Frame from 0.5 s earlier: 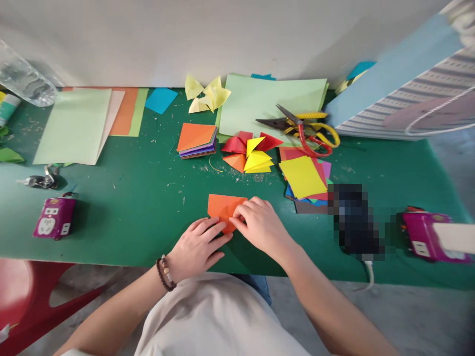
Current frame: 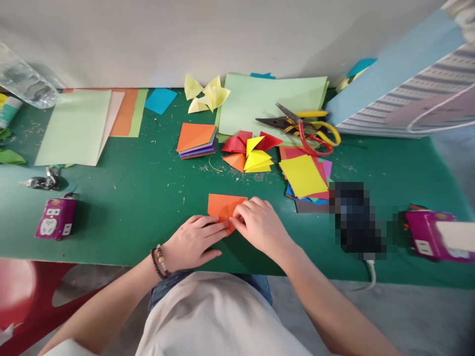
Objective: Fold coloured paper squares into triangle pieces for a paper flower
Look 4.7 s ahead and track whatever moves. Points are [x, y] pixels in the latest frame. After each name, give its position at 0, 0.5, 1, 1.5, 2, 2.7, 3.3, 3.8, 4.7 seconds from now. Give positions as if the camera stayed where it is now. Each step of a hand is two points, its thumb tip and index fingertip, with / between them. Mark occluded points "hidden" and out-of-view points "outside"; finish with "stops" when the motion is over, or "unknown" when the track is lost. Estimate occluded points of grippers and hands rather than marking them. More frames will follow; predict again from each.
right hand: [234, 216]/[238, 221] [234, 216]/[238, 221] [235, 216]/[237, 215] [238, 226]/[239, 232] [236, 229]/[237, 236] [231, 234]/[234, 241] [231, 233]/[232, 238] [242, 235]/[238, 235] [255, 218]/[253, 220]

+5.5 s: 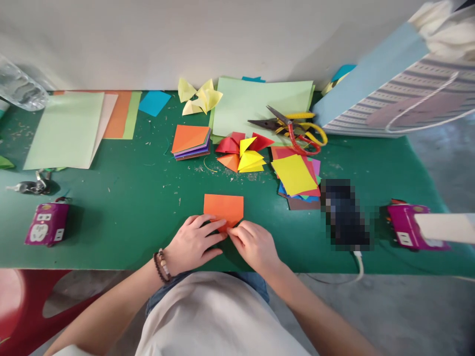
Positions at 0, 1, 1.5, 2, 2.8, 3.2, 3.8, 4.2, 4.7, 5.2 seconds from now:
orange paper square: [224, 211] [226, 210] [224, 229] [226, 230] [221, 229] stops
left hand: [222, 251]/[226, 239] [215, 238]/[216, 229] [211, 231]/[214, 230] [212, 263]/[216, 247] [210, 271]/[215, 250] [208, 270]/[213, 252] [212, 274]/[220, 251] [211, 272]/[219, 250] stops
right hand: [232, 230]/[233, 237] [250, 215]/[240, 212] [244, 250]/[233, 249] [233, 250]/[228, 248] [223, 236]/[228, 238] [223, 234]/[229, 239] [224, 231]/[230, 239] [225, 231]/[230, 239] [226, 232]/[230, 239] [225, 232]/[228, 231]

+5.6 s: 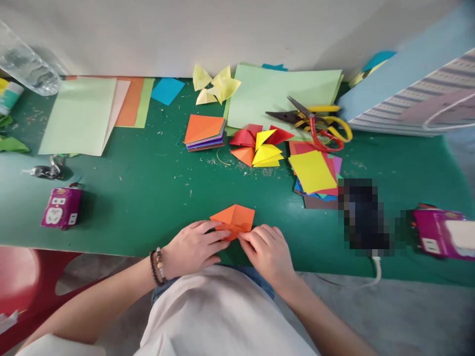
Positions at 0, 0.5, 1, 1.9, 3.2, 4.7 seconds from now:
left hand: [223, 261]/[231, 244] [221, 262]/[230, 237] [220, 262]/[229, 235] [225, 257]/[232, 240] [224, 255]/[233, 240] [221, 245]/[221, 235]
right hand: [242, 235]/[244, 241] [234, 239]/[237, 247] [234, 241]/[237, 250] [243, 240]/[237, 238] [245, 234]/[249, 246] [251, 237]/[236, 233]

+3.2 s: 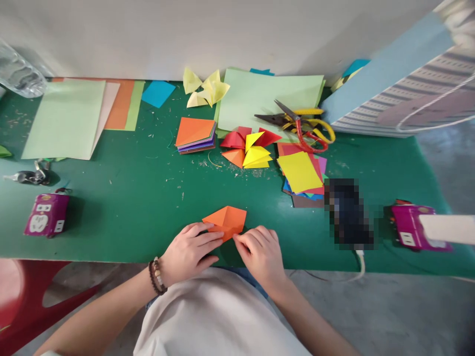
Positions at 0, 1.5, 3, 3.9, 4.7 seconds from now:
orange paper square: [226, 222] [220, 228] [217, 224] stops
left hand: [217, 257]/[226, 242] [213, 248]/[214, 237] [207, 269]/[215, 244] [208, 268]/[220, 240] [212, 266]/[218, 240]
right hand: [237, 236]/[241, 248] [243, 238]/[229, 235] [224, 228]/[229, 234] [222, 227]/[229, 231] [222, 228]/[228, 229]

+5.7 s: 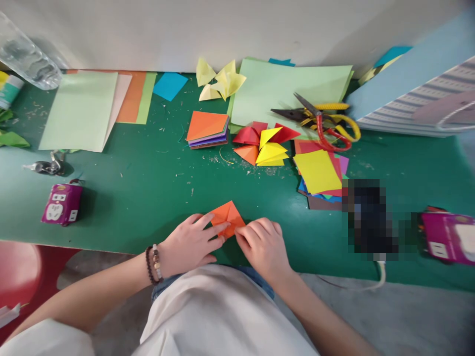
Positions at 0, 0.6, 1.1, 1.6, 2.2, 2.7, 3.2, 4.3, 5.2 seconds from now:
left hand: [219, 261]/[226, 238] [217, 262]/[227, 238] [218, 261]/[227, 238] [218, 261]/[227, 238] [221, 262]/[229, 237] [231, 256]/[236, 234] [229, 256]/[232, 224] [229, 256]/[231, 223] [227, 256]/[227, 238]
right hand: [239, 231]/[240, 237] [247, 241]/[240, 240] [248, 236]/[242, 235] [252, 232]/[247, 233] [259, 228]/[255, 227] [249, 218]/[248, 219] [249, 216]/[249, 221] [237, 240]/[237, 247] [247, 222]/[241, 214]

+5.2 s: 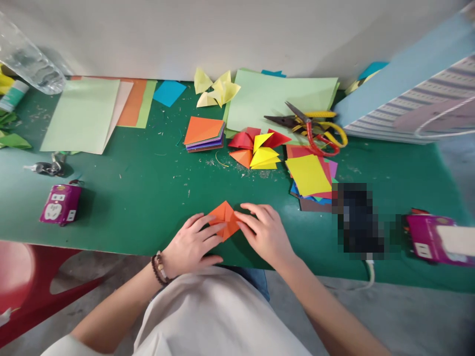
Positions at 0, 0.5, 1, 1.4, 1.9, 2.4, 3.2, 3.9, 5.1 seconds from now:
orange paper square: [224, 221] [226, 217] [225, 219] [234, 203] [251, 114] [246, 101] [272, 103] [262, 92] [265, 101]
left hand: [222, 256]/[223, 238] [227, 247]/[226, 223] [219, 225]/[223, 216] [224, 203]/[228, 195] [238, 95]/[236, 72] [221, 88]/[220, 77] [218, 72]/[224, 87] [219, 100]/[217, 93] [250, 84]/[249, 75]
right hand: [242, 223]/[236, 215] [237, 232]/[233, 228] [239, 222]/[238, 206] [249, 192]/[249, 187] [302, 77]/[293, 67] [284, 90]/[286, 44] unknown

